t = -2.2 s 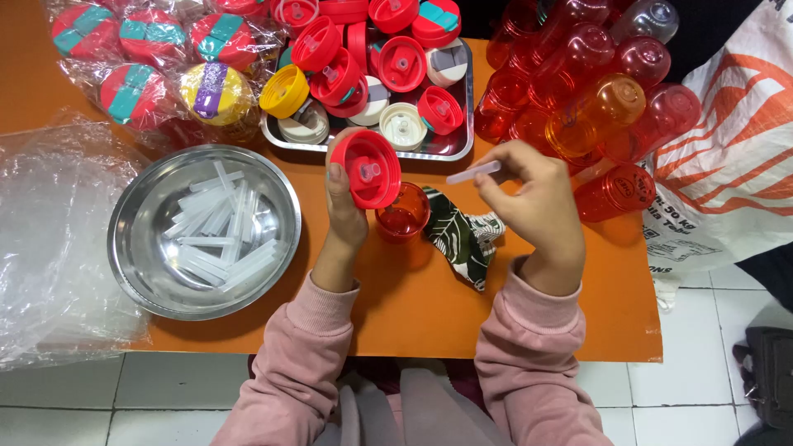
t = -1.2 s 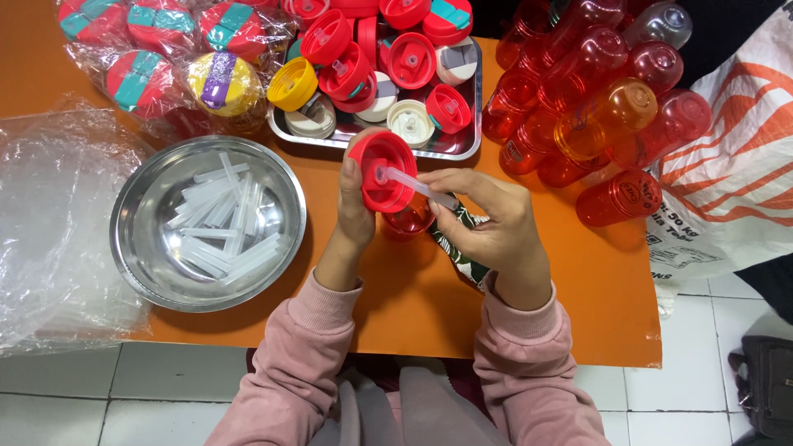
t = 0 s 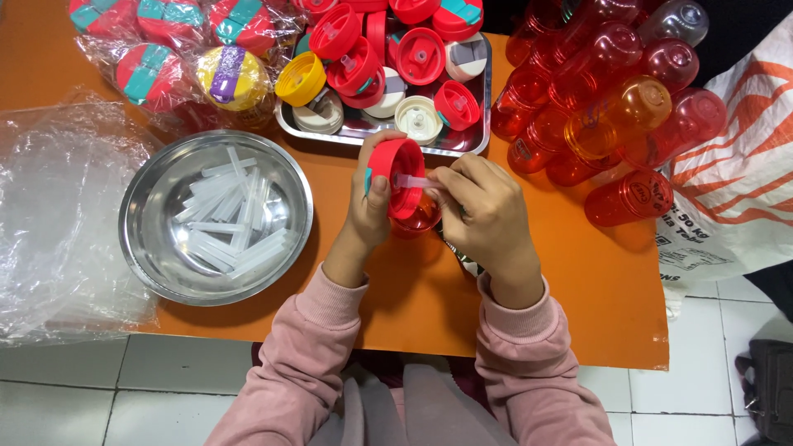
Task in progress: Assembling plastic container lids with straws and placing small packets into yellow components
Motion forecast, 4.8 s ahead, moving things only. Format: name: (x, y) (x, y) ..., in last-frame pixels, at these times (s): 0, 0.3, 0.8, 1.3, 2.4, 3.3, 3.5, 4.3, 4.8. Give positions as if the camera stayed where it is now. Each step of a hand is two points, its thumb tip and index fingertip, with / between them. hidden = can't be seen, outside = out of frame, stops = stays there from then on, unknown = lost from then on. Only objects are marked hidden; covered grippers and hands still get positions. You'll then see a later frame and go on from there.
red lid with teal latch: (395, 177) (397, 179) (400, 179) (404, 180) (433, 158) (455, 192) (424, 193) (415, 197) (415, 199)
translucent plastic straw: (420, 182) (419, 184) (420, 184) (423, 187) (421, 122) hidden hidden hidden hidden
transparent red bottle: (416, 216) (416, 216) (416, 216) (416, 216) (416, 216) (413, 197) (404, 200) stops
left hand: (380, 179)/(400, 135) (385, 182)/(403, 137) (388, 182)/(405, 137) (408, 195)/(411, 142) (401, 181)/(407, 130) (411, 226)/(433, 166) (415, 229)/(430, 167) (414, 234)/(426, 170) (414, 239)/(427, 176)
right hand: (428, 181)/(429, 179) (428, 182)/(432, 181) (431, 182)/(437, 187) (437, 182)/(442, 197) (415, 206)/(457, 121) (439, 226)/(446, 157) (420, 227)/(410, 166) (406, 233)/(399, 164) (420, 236)/(397, 183)

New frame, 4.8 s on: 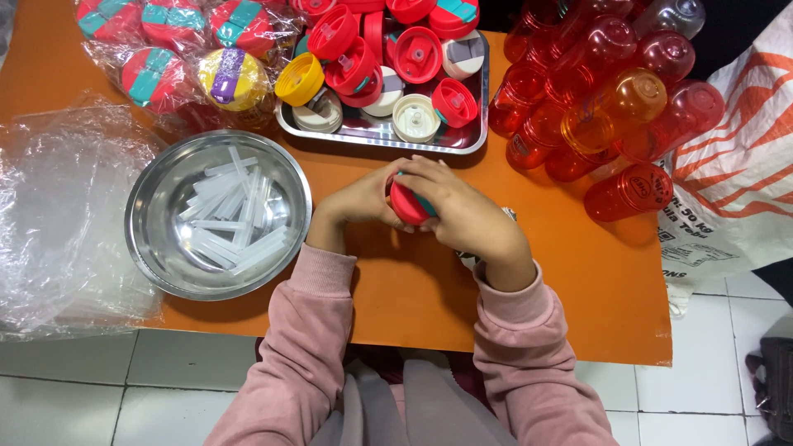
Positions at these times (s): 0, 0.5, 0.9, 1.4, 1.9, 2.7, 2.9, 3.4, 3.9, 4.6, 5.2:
red lid with teal latch: (415, 197) (411, 189) (415, 194) (414, 196) (412, 199) (407, 193) (408, 186) (408, 187) (409, 189) (409, 184) (411, 181)
left hand: (415, 237)/(427, 174) (408, 230)/(419, 174) (415, 235)/(428, 173) (414, 238)/(428, 175) (417, 244)/(430, 180) (412, 233)/(421, 173) (413, 232)/(419, 179) (410, 229)/(415, 180) (406, 235)/(417, 176) (407, 217)/(412, 179) (414, 230)/(414, 177)
right hand: (420, 234)/(397, 182) (405, 221)/(405, 170) (436, 222)/(402, 178) (413, 228)/(401, 169) (411, 232)/(405, 172) (398, 233)/(397, 161) (390, 222)/(416, 161) (392, 224)/(412, 157) (395, 230)/(411, 155) (389, 211)/(415, 157) (382, 216)/(406, 157)

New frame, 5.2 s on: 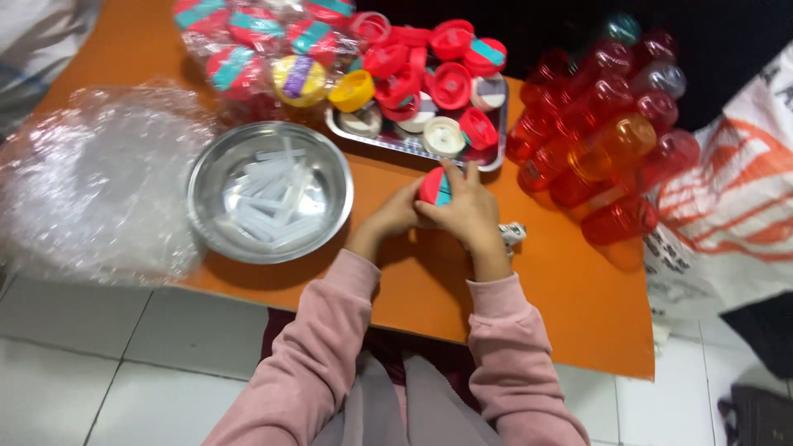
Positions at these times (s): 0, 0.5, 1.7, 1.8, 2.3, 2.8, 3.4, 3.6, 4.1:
clear plastic bag: hidden hidden hidden hidden hidden (92, 141) (189, 144) (228, 148) (351, 205)
stack of clear plastic bags: (109, 186) (109, 186) (122, 181) (115, 177) (103, 178) (74, 183) (119, 191) (104, 188) (104, 190)
left hand: (438, 229)/(443, 183) (323, 296)/(323, 274) (58, 205)/(96, 219) (39, 209)/(93, 219) (34, 214)/(84, 222) (6, 218)/(61, 223) (145, 225)/(122, 215) (161, 232)/(113, 209) (273, 220)/(263, 197)
right hand: (418, 208)/(442, 162) (395, 200)/(438, 149) (125, 227)/(104, 193) (128, 238)/(111, 203) (124, 244)/(127, 207) (111, 210)/(114, 163) (225, 200)/(236, 150) (262, 206)/(272, 160) (390, 226)/(389, 202)

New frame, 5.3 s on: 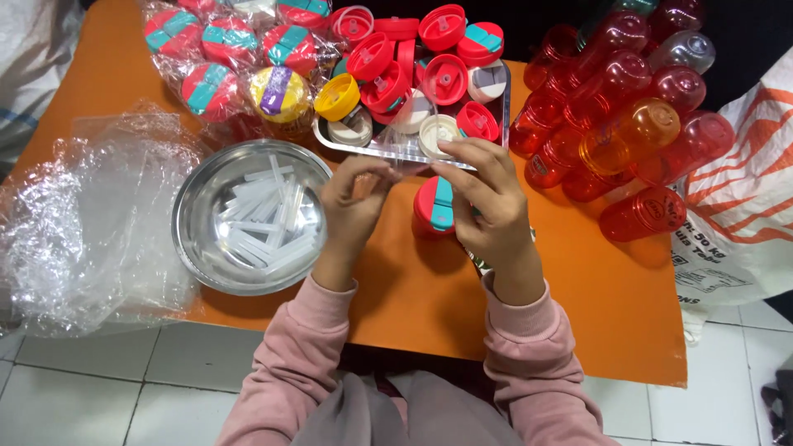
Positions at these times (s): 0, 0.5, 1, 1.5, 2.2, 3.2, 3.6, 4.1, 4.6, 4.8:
red lid with teal latch: (440, 204) (440, 204) (440, 204) (440, 204) (440, 204) (428, 209) (445, 196) (464, 180) (516, 169) (487, 175)
transparent red bottle: (429, 227) (429, 227) (429, 227) (429, 227) (429, 227) (422, 230) (432, 216) (438, 199) (455, 162) (430, 170)
clear plastic bag: (406, 139) (409, 168) (404, 184) (412, 173) (397, 168) (381, 169) (382, 168) (386, 170) (382, 170) (379, 170)
left hand: (405, 171)/(391, 165) (385, 177)/(378, 176) (415, 203)/(364, 171) (422, 241)/(383, 168) (402, 186)/(391, 161) (398, 183)/(372, 156) (398, 183)/(371, 155) (401, 185)/(372, 155) stops
right hand: (456, 172)/(432, 164) (449, 170)/(455, 171) (456, 192)/(458, 193) (467, 197)/(464, 212) (455, 173)/(447, 167) (443, 241)/(409, 203) (442, 236)/(434, 165) (463, 218)/(459, 139) (482, 213)/(533, 127) (457, 221)/(499, 134)

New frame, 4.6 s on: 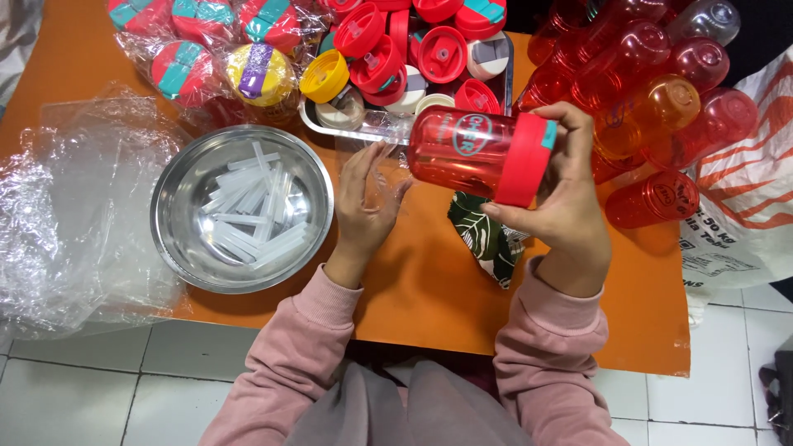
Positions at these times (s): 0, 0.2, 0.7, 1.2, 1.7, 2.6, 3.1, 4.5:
red lid with teal latch: (527, 160) (494, 167) (466, 174) (435, 174) (427, 180) (441, 199) (405, 164) (403, 164)
transparent red bottle: (458, 150) (432, 159) (411, 168) (395, 170) (394, 184) (408, 208) stops
clear plastic bag: (379, 161) (376, 161) (378, 161) (380, 178) (391, 184) (422, 195) (410, 211) (414, 212)
left hand: (410, 179)/(375, 145) (406, 177)/(374, 143) (407, 182)/(366, 149) (421, 190)/(392, 156) (430, 199)/(394, 156) (443, 234)/(420, 164) (406, 207)/(396, 155) (400, 197)/(384, 138)
right hand: (489, 209)/(548, 113) (461, 217)/(509, 120) (438, 218)/(474, 127) (418, 214)/(438, 130) (413, 222)/(439, 118) (472, 152)/(470, 144) (420, 202)/(424, 132) (422, 190)/(426, 184)

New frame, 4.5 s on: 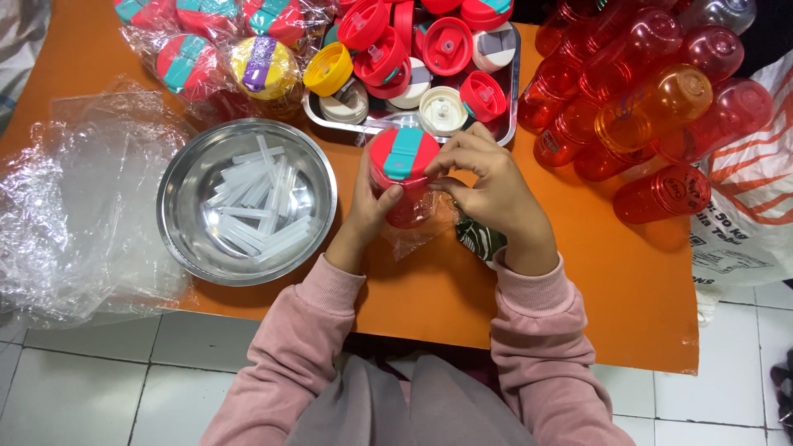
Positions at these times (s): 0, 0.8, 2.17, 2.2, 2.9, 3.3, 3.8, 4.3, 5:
red lid with teal latch: (404, 156) (401, 167) (419, 171) (420, 171) (430, 174) (426, 170) (428, 175) stops
transparent red bottle: (408, 202) (408, 206) (414, 201) (416, 201) (410, 190) (407, 186) (404, 188) stops
clear plastic bag: (415, 206) (409, 196) (408, 185) (409, 185) (439, 179) (440, 169) (442, 175) (423, 181) (424, 184)
left hand: (401, 190)/(386, 130) (398, 188)/(381, 134) (356, 193)/(372, 134) (353, 187)/(372, 132) (441, 220)/(421, 143) (440, 209)/(409, 148) (408, 225)/(407, 133) (432, 223)/(420, 144) (434, 222)/(423, 147)
right hand: (423, 183)/(426, 176) (409, 195)/(409, 140) (436, 154)/(431, 155) (438, 152)/(433, 153) (455, 136)/(452, 135) (492, 127)/(482, 107) (476, 151)/(476, 146) (432, 182)/(432, 176) (433, 206)/(428, 175)

